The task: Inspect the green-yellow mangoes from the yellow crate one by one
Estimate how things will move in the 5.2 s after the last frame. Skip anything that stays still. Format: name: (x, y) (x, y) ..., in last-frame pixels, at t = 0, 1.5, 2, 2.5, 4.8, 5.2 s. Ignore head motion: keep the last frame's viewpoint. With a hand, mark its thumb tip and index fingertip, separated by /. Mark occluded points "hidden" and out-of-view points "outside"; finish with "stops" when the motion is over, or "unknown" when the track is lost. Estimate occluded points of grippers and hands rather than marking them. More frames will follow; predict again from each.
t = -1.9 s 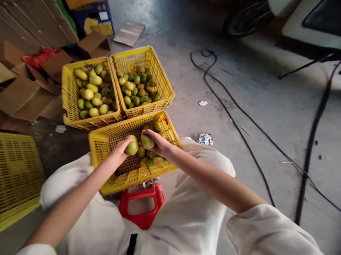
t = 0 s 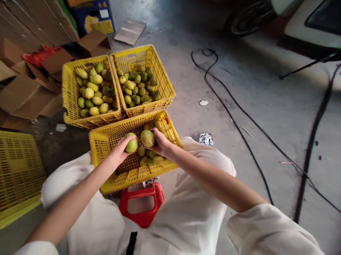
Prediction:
right hand: (148, 129)/(146, 128) (134, 141)/(141, 136) (135, 132)/(140, 135) unknown

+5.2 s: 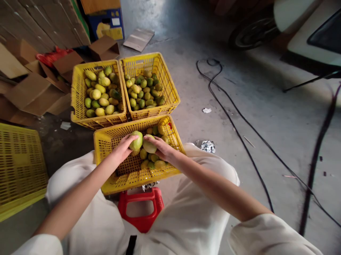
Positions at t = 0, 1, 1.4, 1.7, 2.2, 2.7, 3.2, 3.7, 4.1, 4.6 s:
green striped mango: (136, 141) (135, 144) (137, 146) (136, 147) (136, 147) (138, 149) (139, 147) (138, 145) (138, 148) hidden
left hand: (141, 135)/(137, 135) (142, 137)/(136, 137) (137, 136)/(138, 139) (144, 140)/(141, 141) (144, 139)/(139, 141) (145, 140)/(143, 141) (151, 149)/(140, 141) (145, 139)/(140, 138) (149, 143)/(140, 142) unknown
right hand: (141, 137)/(144, 137) (145, 132)/(145, 139) (140, 139)/(145, 138) (137, 146)/(145, 138) (140, 140)/(143, 139) (140, 144)/(146, 139) (142, 137)/(146, 139) (144, 133)/(146, 137) (146, 134)/(146, 140) (143, 140)/(146, 138)

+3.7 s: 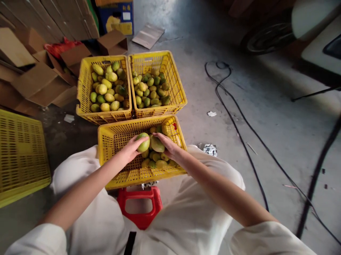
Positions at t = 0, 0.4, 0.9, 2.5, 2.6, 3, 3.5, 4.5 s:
right hand: (149, 132)/(151, 135) (151, 133)/(151, 139) (148, 138)/(151, 136) (143, 138)/(151, 134) (143, 139)/(152, 134) (143, 138)/(152, 135) (144, 136)/(150, 134) (176, 112)/(166, 112)

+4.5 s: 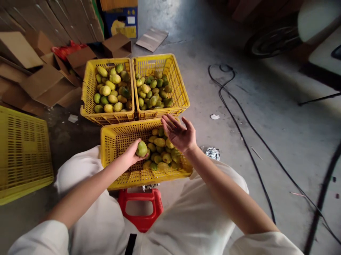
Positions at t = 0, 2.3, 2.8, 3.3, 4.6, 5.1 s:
green striped mango: (141, 149) (112, 99) stops
yellow mango with green streaks: hidden (135, 160) (135, 160) hidden (136, 149) (141, 144)
yellow mango: hidden (165, 156) (164, 157) (135, 160) (167, 137) (162, 145)
left hand: (141, 138)/(141, 140) (119, 159)/(122, 155) (112, 154)/(115, 149) (122, 161)/(124, 151) (141, 144)/(140, 139) (147, 135)/(145, 135)

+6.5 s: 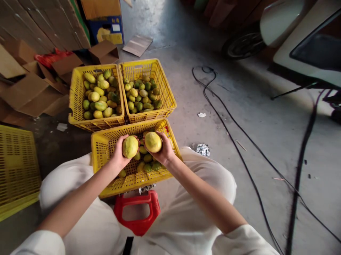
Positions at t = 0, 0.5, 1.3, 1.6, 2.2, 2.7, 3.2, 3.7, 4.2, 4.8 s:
left hand: (128, 136)/(132, 135) (129, 137)/(132, 134) (129, 134)/(128, 136) (130, 134)/(131, 136) (126, 135)/(130, 137) (128, 139)/(133, 136) (134, 137)/(135, 137) (129, 138)/(135, 135) (135, 137)/(135, 137) (130, 141)/(137, 137)

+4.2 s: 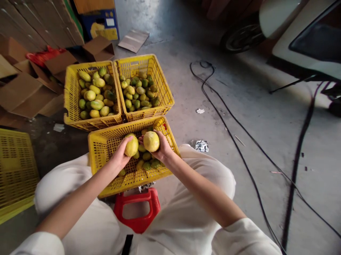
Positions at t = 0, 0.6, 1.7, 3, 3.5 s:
left hand: (132, 136)/(132, 137) (127, 140)/(135, 136) (129, 139)/(130, 138) (129, 137)/(131, 137) (125, 139)/(128, 134)
right hand: (151, 128)/(147, 128) (155, 128)/(152, 129) (148, 129)/(148, 130) (145, 131)/(145, 132) (142, 129)/(144, 132)

